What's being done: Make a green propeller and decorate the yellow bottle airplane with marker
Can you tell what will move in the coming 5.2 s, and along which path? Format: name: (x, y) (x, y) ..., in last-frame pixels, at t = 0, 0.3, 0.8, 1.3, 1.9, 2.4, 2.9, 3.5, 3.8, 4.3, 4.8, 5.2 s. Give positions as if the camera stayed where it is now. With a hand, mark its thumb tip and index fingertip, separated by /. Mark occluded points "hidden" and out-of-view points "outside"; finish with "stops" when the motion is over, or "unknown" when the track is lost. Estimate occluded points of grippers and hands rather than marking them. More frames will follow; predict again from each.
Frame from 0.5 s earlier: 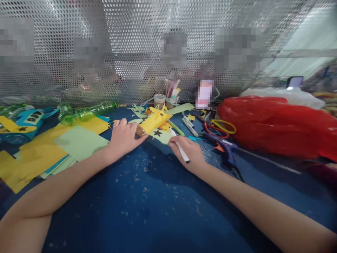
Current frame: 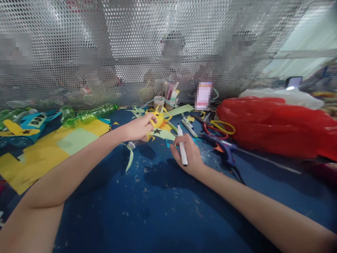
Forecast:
yellow bottle airplane: (153, 124) (159, 129) (151, 125) (153, 126) (146, 124) (149, 132) (145, 132) (147, 139) stops
white marker with black tip: (182, 146) (182, 157) (180, 156) (179, 156) (182, 154) (180, 153) (185, 143) (177, 152) (178, 150) (173, 153) (178, 151) (177, 153)
left hand: (149, 127)/(156, 123) (188, 110)/(186, 105) (141, 107)/(152, 106) (150, 121)/(162, 127) (140, 130)/(136, 119) (145, 142)/(145, 123) (152, 145)/(161, 142) (155, 166)/(156, 159) (160, 175)/(161, 159) (160, 177)/(163, 163) stops
right hand: (172, 145)/(174, 144) (172, 153)/(173, 155) (170, 154)/(170, 154) (170, 154)/(169, 154) (171, 151)/(170, 152) (171, 147)/(167, 145) (177, 135)/(177, 140) (167, 147)/(168, 153) (169, 145)/(172, 148) (163, 150)/(169, 152) (168, 149)/(173, 150) (168, 151)/(174, 152)

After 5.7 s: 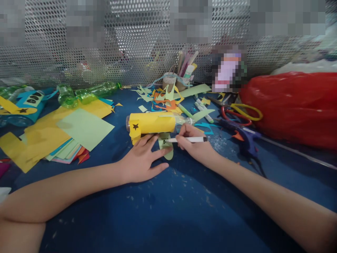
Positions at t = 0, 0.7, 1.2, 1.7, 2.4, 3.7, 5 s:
right hand: (175, 137)/(182, 139) (181, 136)/(189, 138) (173, 138)/(179, 139) (178, 130)/(187, 134) (173, 131)/(182, 135) (174, 130)/(183, 135) (172, 133)/(181, 138)

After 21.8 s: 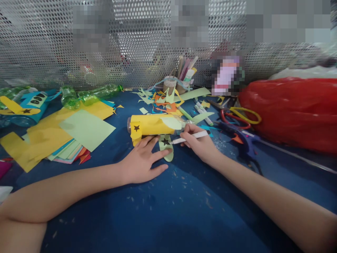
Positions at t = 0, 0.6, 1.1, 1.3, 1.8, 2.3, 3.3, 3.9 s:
yellow bottle airplane: (156, 125) (156, 125) (156, 125) (156, 125) (155, 125) (156, 125) (157, 116) (165, 118)
white marker with black tip: (191, 137) (191, 137) (191, 137) (191, 137) (193, 134) (200, 130) (200, 132) (201, 143)
left hand: (166, 166)/(171, 150) (167, 166)/(171, 150) (166, 166)/(171, 151) (166, 166)/(171, 150) (166, 166)/(172, 149) (166, 164)/(170, 144) (132, 119)/(132, 112) (147, 135)/(146, 120)
right hand: (180, 134)/(187, 139) (179, 133)/(188, 138) (181, 133)/(188, 139) (181, 134)/(188, 138) (184, 130)/(193, 136) (196, 120)/(191, 128) (208, 116)/(195, 130) (197, 130)/(187, 142)

